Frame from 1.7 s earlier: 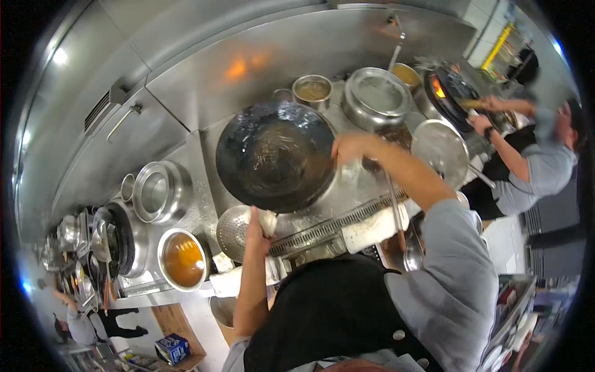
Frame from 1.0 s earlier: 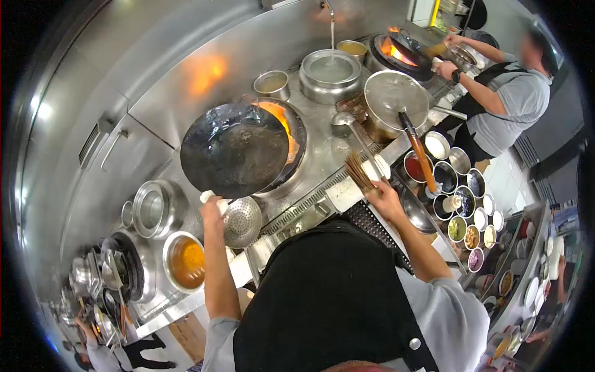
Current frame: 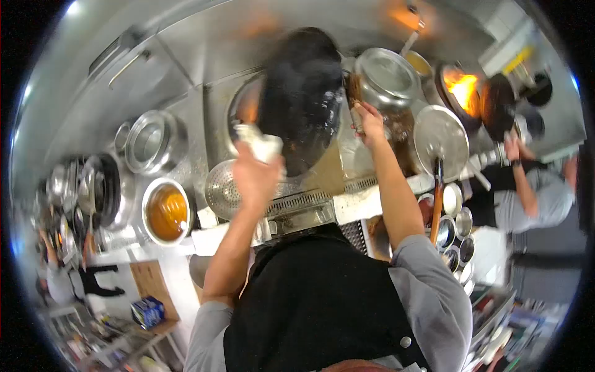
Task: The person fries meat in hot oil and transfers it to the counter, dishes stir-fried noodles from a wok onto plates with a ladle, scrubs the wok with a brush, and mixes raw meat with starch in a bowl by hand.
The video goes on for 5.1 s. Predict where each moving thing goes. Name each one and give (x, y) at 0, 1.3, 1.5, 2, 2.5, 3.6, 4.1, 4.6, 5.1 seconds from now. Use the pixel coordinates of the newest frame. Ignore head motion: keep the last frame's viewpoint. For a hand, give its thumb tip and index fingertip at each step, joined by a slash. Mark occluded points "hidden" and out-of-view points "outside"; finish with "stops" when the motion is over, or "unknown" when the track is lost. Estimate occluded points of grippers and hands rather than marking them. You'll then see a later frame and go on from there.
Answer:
black wok: (300, 100) (267, 107) (269, 109) (276, 108) (216, 183) (278, 117) (315, 108) stops
bamboo wok brush: (354, 98) (249, 153) (311, 65) (316, 74) (362, 167) (364, 174) stops
small white cloth: (260, 145) (270, 175) (272, 174) (274, 174) (195, 264) (264, 177) (361, 186) (400, 140) (403, 104)
mesh strainer with wooden handle: (441, 142) (441, 142) (441, 142) (441, 142) (441, 142) (443, 77) (430, 100) (470, 185) (472, 165)
stained steel pot: (416, 153) (416, 153) (416, 153) (416, 153) (416, 153) (416, 153) (416, 153) (416, 145) (421, 118)
browned meat chunks: hidden hidden hidden hidden hidden (429, 151) (429, 151) (423, 149) (433, 125)
left hand: (278, 148)/(256, 145) (266, 160)/(266, 160) (270, 163)/(270, 164) (273, 159)/(274, 161) (197, 253)/(197, 249) (266, 165)/(262, 164) (366, 170)/(363, 171) (408, 137)/(400, 137) (410, 106)/(406, 106)
right hand: (356, 105)/(359, 103) (261, 159)/(256, 147) (314, 86)/(314, 81) (326, 93)/(325, 88) (360, 192)/(365, 181) (450, 162)/(452, 147) (469, 177)/(474, 161) (469, 243)/(469, 242) (475, 240)/(475, 238)

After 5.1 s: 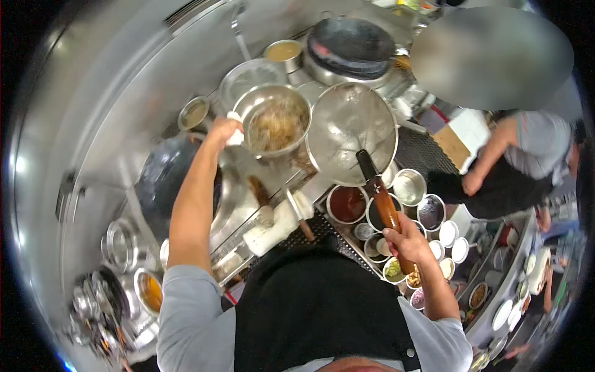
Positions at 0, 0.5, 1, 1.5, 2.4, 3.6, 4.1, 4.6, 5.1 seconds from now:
small white cloth: (234, 129) (119, 160) (111, 181) (128, 176) (144, 168) (108, 179) (121, 194) (79, 201) (55, 215)
mesh strainer with wooden handle: (351, 133) (201, 172) (156, 194) (165, 196) (174, 152) (155, 188) (136, 190) (172, 185) (163, 167)
stained steel pot: (271, 121) (142, 164) (125, 196) (135, 197) (134, 194) (125, 188) (100, 191) (102, 205) (90, 222)
browned meat chunks: (274, 126) (139, 176) (123, 201) (143, 198) (156, 195) (156, 195) (156, 195) (168, 190) (175, 190)
left hand: (241, 126)/(240, 127) (118, 153)/(115, 152) (108, 186)/(108, 184) (124, 182)/(122, 177) (140, 172)/(138, 168) (106, 186)/(102, 177) (114, 202)/(111, 188) (80, 206)/(74, 199) (61, 220)/(53, 208)
right hand: (384, 230)/(388, 225) (237, 234)/(242, 232) (177, 237)/(184, 236) (188, 235)/(195, 233) (214, 201)/(214, 192) (176, 235)/(179, 232) (160, 237)/(164, 234) (200, 229)/(203, 227) (212, 197)/(210, 192)

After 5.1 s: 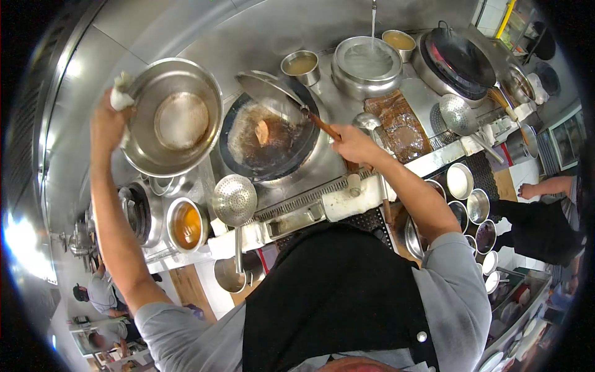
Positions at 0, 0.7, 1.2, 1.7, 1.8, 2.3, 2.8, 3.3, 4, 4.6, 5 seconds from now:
black wok: (270, 129) (270, 129) (270, 129) (263, 132) (261, 130) stops
small white cloth: (122, 96) (389, 116) (304, 201) (267, 178) (266, 177) (255, 193) (235, 252) (233, 239) (228, 238) stops
mesh strainer with wooden handle: (271, 97) (456, 52) (432, 112) (424, 120) stops
stained steel pot: (171, 117) (419, 115) (399, 138) stops
long steel ladle: (366, 123) (366, 123) (366, 123) (364, 124) (362, 115) (253, 116) (277, 127) (263, 106) (249, 117) (245, 121) (239, 118)
browned meat chunks: (264, 133) (264, 133) (264, 133) (264, 133) (264, 133) (264, 133) (264, 133) (264, 133) (243, 132) (241, 136) (230, 145)
left hand: (129, 104)/(122, 86) (398, 117)/(384, 108) (292, 184)/(302, 185) (263, 168)/(264, 167) (262, 170)/(263, 170) (245, 181)/(255, 183) (237, 249)/(236, 241) (236, 237)/(233, 228) stops
right hand: (334, 142)/(332, 137) (484, 149)/(484, 138) (443, 183)/(445, 179) (381, 197)/(385, 194) (372, 199)/(375, 201) (309, 175)/(303, 154) (335, 180)/(319, 155) (270, 164)/(273, 164) (254, 165)/(258, 165) (266, 174)/(266, 172) (284, 173)/(273, 151)

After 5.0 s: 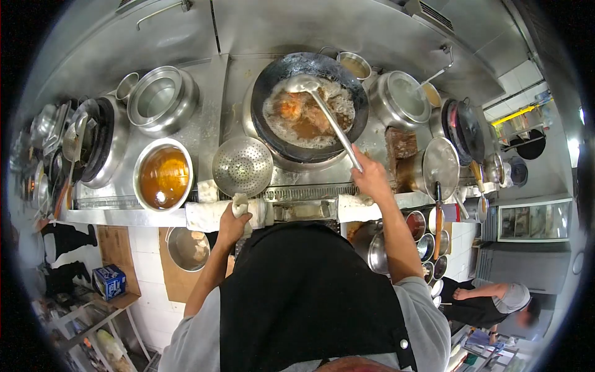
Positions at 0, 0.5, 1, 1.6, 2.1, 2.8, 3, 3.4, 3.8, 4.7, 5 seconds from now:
small white cloth: (240, 206) (245, 207) (256, 205) (254, 205) (297, 168) (299, 161) (303, 162) (300, 163) (255, 209) (244, 279) (240, 272)
long steel ladle: (301, 86) (333, 97) (301, 96) (311, 94) (336, 112) (338, 95) (327, 97) (349, 88) (385, 156) (387, 166) (387, 166)
perforated steel skimmer: (243, 167) (243, 167) (243, 167) (243, 167) (243, 167) (243, 167) (243, 167) (243, 167) (243, 167) (228, 164) (273, 86)
left hand: (249, 213)/(242, 202) (254, 213)/(244, 198) (262, 213)/(254, 201) (261, 209)/(255, 201) (285, 148)/(302, 158) (304, 151)/(301, 151) (306, 152)/(304, 152) (298, 145)/(301, 151) (257, 206)/(251, 198) (251, 278)/(252, 266) (249, 275)/(247, 264)
right hand: (354, 167)/(354, 142) (387, 181)/(384, 155) (365, 165)/(359, 141) (375, 173)/(372, 147) (372, 203)/(378, 182) (379, 179)/(380, 162) (376, 179)/(378, 158) (370, 177)/(377, 157) (381, 222)/(391, 207) (265, 242)/(267, 240) (317, 196)/(328, 172)

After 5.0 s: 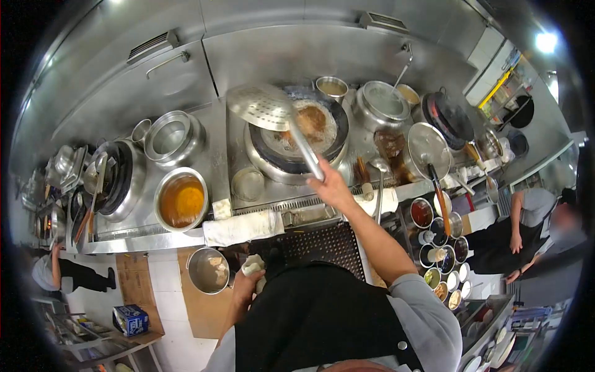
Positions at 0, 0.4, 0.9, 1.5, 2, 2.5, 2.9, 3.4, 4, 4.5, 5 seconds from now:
small white cloth: (254, 269) (244, 230) (271, 222) (305, 282) (320, 335) (337, 370) (348, 367) (333, 311) (343, 283) (360, 285) (318, 262)
perforated steel skimmer: (262, 106) (299, 126) (305, 138) stops
shallow steel meat bowl: hidden hidden hidden outside outside outside outside (358, 322) (372, 289) (388, 279) (345, 254)
raw red meat slices: hidden hidden hidden outside outside outside outside (361, 321) (375, 286) (387, 281) (342, 256)
left hand: (262, 270)/(260, 261) (251, 234)/(249, 225) (276, 223)/(276, 216) (300, 292)/(310, 280) (317, 337)/(328, 334) outside/(342, 368) (359, 368)/(361, 361) (341, 318)/(349, 303) (353, 289)/(359, 274) (370, 284)/(370, 274) (328, 264)/(327, 251)
right hand: (308, 177)/(312, 154) (319, 168)/(325, 147) (326, 180)/(332, 160) (366, 336)/(381, 336) outside outside outside (360, 335)/(365, 331) (375, 294)/(378, 291) (398, 277)/(395, 272) (351, 250)/(348, 244)

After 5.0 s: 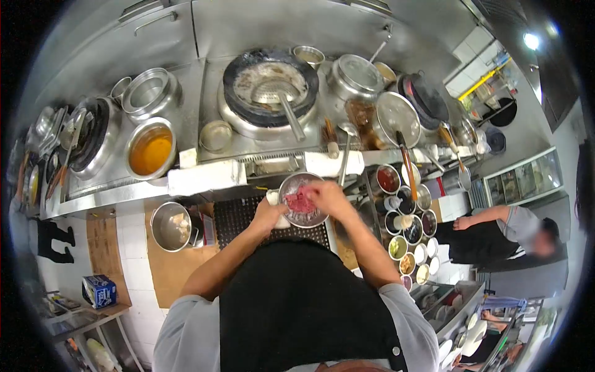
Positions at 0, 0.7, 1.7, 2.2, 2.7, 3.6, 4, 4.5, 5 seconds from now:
small white cloth: (276, 206) (206, 163) (217, 147) (210, 136) (203, 126) (195, 144) (202, 133) (199, 138) (192, 146)
shallow steel meat bowl: (304, 199) (231, 144) (239, 128) (231, 115) (228, 112) (215, 122) (226, 119) (221, 119) (212, 125)
raw red meat slices: (300, 200) (230, 144) (239, 132) (233, 118) (226, 116) (214, 124) (225, 122) (221, 122) (212, 127)
left hand: (286, 208)/(286, 196) (221, 160)/(217, 153) (225, 143)/(222, 134) (223, 132)/(216, 125) (217, 126)/(211, 117) (207, 138)/(199, 132) (213, 131)/(206, 125) (212, 136)/(205, 129) (205, 141)/(197, 136)
right hand: (310, 192)/(307, 186) (286, 62)/(287, 63) (241, 121)/(241, 120) (271, 64)/(268, 63) (232, 118)/(228, 113) (248, 62)/(245, 62) (226, 113)/(222, 113) (248, 59)/(245, 59) (250, 54)/(248, 53)

